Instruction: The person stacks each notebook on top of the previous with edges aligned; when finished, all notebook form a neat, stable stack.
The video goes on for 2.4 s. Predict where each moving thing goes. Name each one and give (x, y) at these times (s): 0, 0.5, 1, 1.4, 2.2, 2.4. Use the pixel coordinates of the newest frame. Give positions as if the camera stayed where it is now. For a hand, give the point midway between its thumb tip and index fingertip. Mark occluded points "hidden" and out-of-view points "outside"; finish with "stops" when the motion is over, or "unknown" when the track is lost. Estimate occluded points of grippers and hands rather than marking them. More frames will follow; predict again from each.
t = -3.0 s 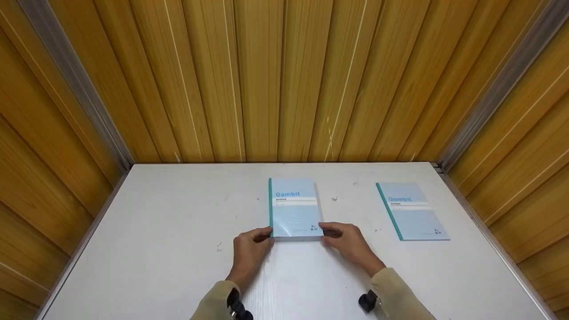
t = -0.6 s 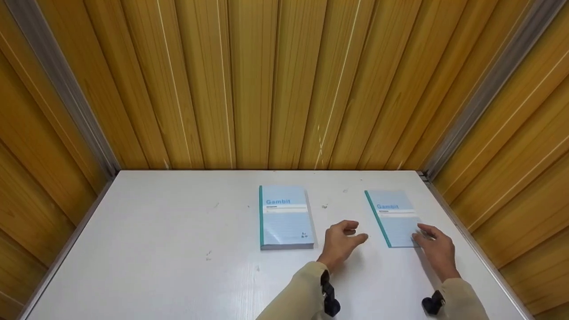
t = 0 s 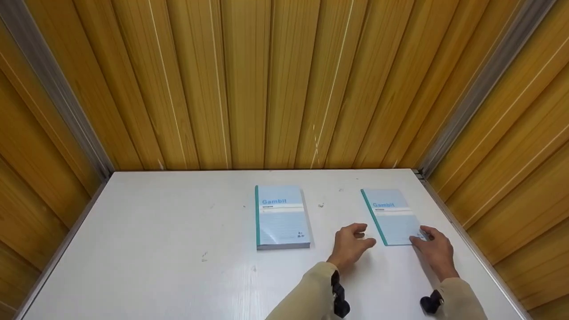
light blue Gambit notebook: (394, 216) (394, 216) (392, 214) (392, 218) (386, 224) (385, 223)
left hand: (377, 237) (391, 246) (383, 243) (380, 242) (375, 236) (372, 234)

